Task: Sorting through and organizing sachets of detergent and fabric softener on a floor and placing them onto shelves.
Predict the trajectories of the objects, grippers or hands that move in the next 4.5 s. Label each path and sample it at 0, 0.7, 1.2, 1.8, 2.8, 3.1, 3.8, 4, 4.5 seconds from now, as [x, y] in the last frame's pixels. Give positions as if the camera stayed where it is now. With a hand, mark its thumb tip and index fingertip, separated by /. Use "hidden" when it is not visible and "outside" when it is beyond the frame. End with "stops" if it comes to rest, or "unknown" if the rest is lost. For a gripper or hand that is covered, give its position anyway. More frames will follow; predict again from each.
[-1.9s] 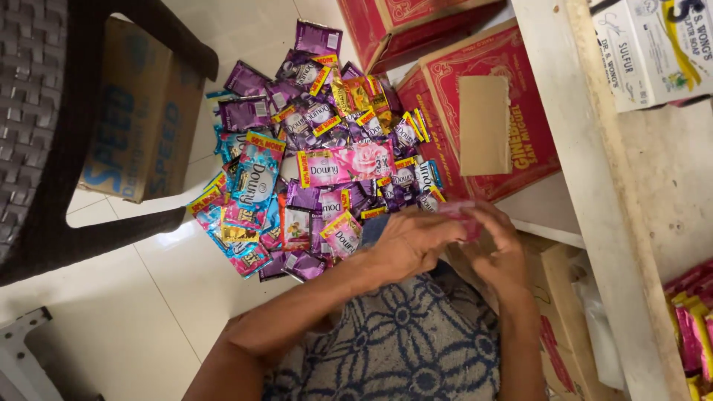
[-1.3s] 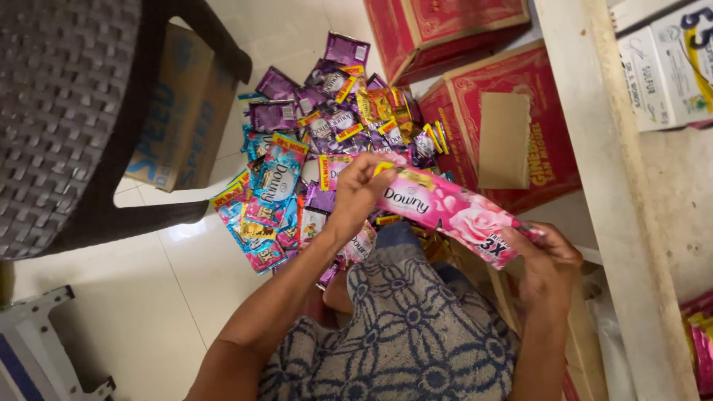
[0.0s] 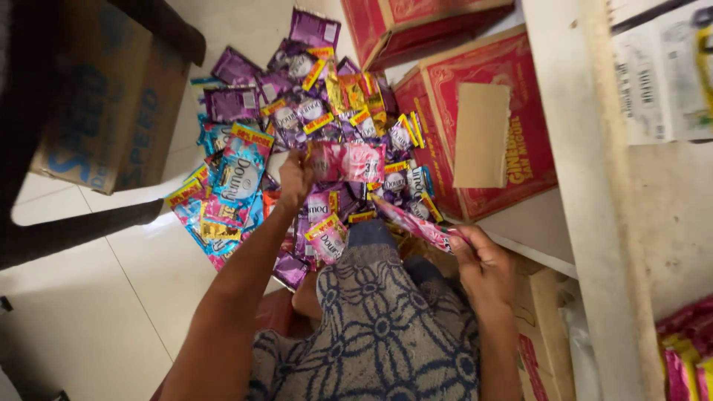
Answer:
long pink Downy sachet: [414, 225] [460, 304] outside outside outside outside outside outside outside
left hand: [310, 158]/[305, 156] [371, 230]/[369, 191] [508, 331]/[505, 326] outside [686, 396]/outside [687, 387]/[659, 392] outside outside outside
right hand: [454, 238]/[455, 229] [529, 321]/[529, 301] outside outside outside outside outside outside outside

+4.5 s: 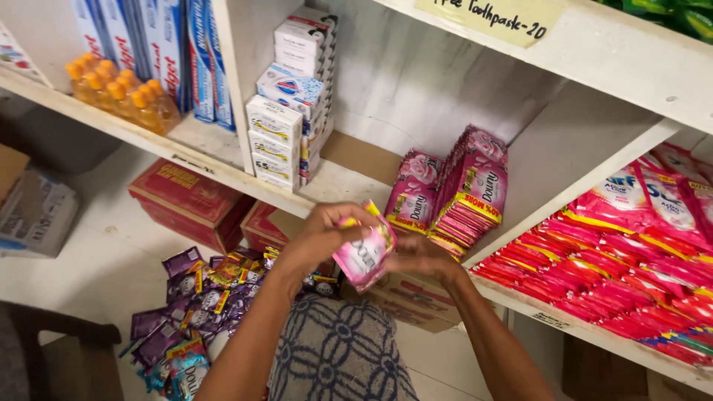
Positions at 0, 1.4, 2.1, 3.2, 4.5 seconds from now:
long pink Downy sachet: [364, 247] [379, 247] [408, 188] [424, 218] [429, 199]
left hand: [369, 233]/[377, 226] [320, 274]/[312, 257] [384, 234]/[376, 219] [409, 229]/[404, 216] [250, 361]/[240, 349]
right hand: [387, 258]/[379, 248] [440, 220]/[437, 210] [452, 137]/[451, 131] [422, 179]/[423, 163] [401, 257]/[400, 249]

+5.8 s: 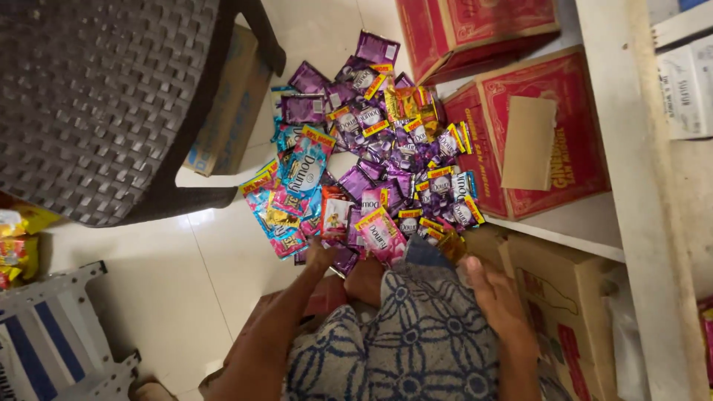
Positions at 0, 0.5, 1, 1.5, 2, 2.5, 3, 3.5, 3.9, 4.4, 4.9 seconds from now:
bunch of folded pink Downy sachets: [381, 235] [381, 235] [381, 235] [381, 235] [381, 235] [381, 235] [382, 244] [384, 239] [372, 198] [361, 188] [365, 191]
red Lala sachet: hidden hidden hidden [325, 193] [347, 175] [334, 141] stops
small white sachet: [335, 216] [339, 215] [330, 191] [316, 145] [316, 145] hidden hidden hidden hidden hidden hidden
left hand: [337, 247]/[323, 237] [334, 223]/[339, 221] [319, 200]/[321, 196] [324, 224]/[329, 222] [336, 181]/[338, 178] [331, 229]/[334, 233] [373, 232]/[364, 235] [383, 241]/[375, 232] [366, 196]/[362, 179] [334, 163]/[335, 176] [345, 179]/[335, 195]
right hand: [476, 260]/[465, 264] [460, 268]/[457, 266] [464, 272]/[464, 267] [465, 275]/[464, 271] [468, 281]/[466, 276] stops

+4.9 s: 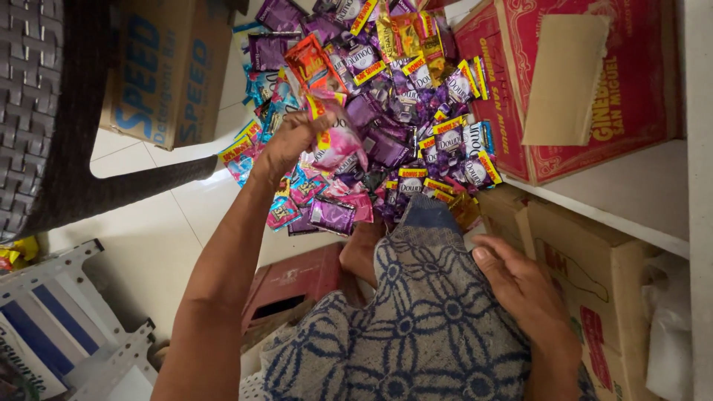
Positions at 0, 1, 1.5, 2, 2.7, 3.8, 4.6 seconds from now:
bunch of folded pink Downy sachets: [335, 136] [482, 223] [500, 219] [497, 213] [507, 211] [541, 203] [540, 213]
gold foil sachet: [465, 209] [465, 209] [465, 209] [465, 209] [465, 209] [465, 209] [432, 196]
left hand: [331, 116]/[320, 138] [448, 194]/[469, 198] [324, 187]/[337, 167] [350, 215]/[353, 191] [376, 191]/[385, 158] [410, 192]/[407, 184] [422, 205]/[419, 194]
right hand: [480, 248]/[474, 241] [510, 248]/[520, 228] [532, 247]/[529, 217] [527, 249]/[524, 222] [535, 244]/[544, 217] [565, 240]/[574, 223] [561, 247]/[572, 232]

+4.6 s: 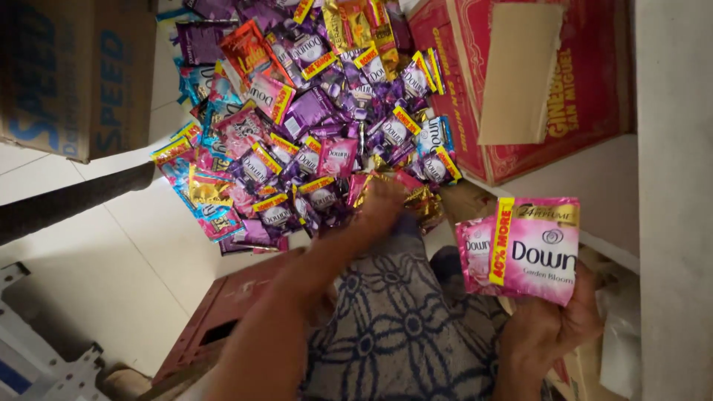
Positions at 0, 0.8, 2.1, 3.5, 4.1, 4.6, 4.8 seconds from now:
bunch of folded pink Downy sachets: [524, 250] [512, 246] [543, 254] [541, 257] [552, 265] [541, 263] [535, 261]
folded blue Downy sachet: [435, 135] [435, 135] [435, 135] [348, 161] [300, 186] [321, 190] [282, 200]
pale pink Downy sachet: [255, 114] [255, 114] [255, 114] [255, 114] [255, 114] [255, 114] [227, 93]
gold foil sachet: [407, 197] [332, 208] stops
left hand: [396, 199]/[394, 188] [375, 220]/[376, 206] [348, 167]/[353, 141] [342, 159]/[343, 149] [303, 182]/[290, 155] [321, 181]/[319, 159] [293, 124]/[267, 83]
right hand: [537, 268]/[550, 253] [530, 264]/[537, 249] [571, 295]/[573, 272] [566, 291]/[578, 280] [613, 309]/[590, 266] [570, 306]/[594, 285] [567, 300]/[575, 269]

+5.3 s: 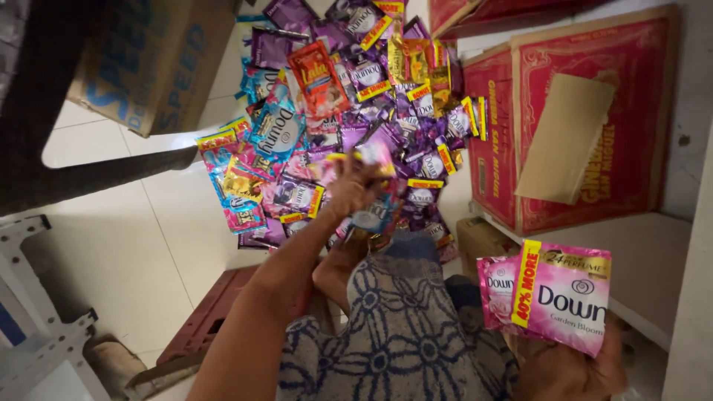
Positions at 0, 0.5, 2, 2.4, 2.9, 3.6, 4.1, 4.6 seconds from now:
bunch of folded pink Downy sachets: [548, 295] [540, 284] [528, 275] [522, 269] [520, 266] [517, 262] [513, 255] [508, 255]
long blue Downy sachet: [278, 127] [277, 111] [364, 167] [362, 161] [358, 171] stops
pale pink Downy sachet: [359, 159] [338, 160] hidden hidden hidden hidden hidden hidden
left hand: [381, 185]/[375, 161] [288, 131]/[253, 106] [346, 188]/[351, 159] [359, 191]/[359, 160] [386, 222]/[386, 209] [411, 223]/[415, 238] [417, 224]/[422, 238] [418, 222]/[428, 239]
right hand: [580, 332]/[601, 303] [527, 307]/[562, 289] [546, 294]/[551, 274] [544, 292]/[543, 278] [545, 288]/[538, 277] [539, 282]/[532, 281] [533, 278]/[527, 280] [529, 278]/[521, 281]

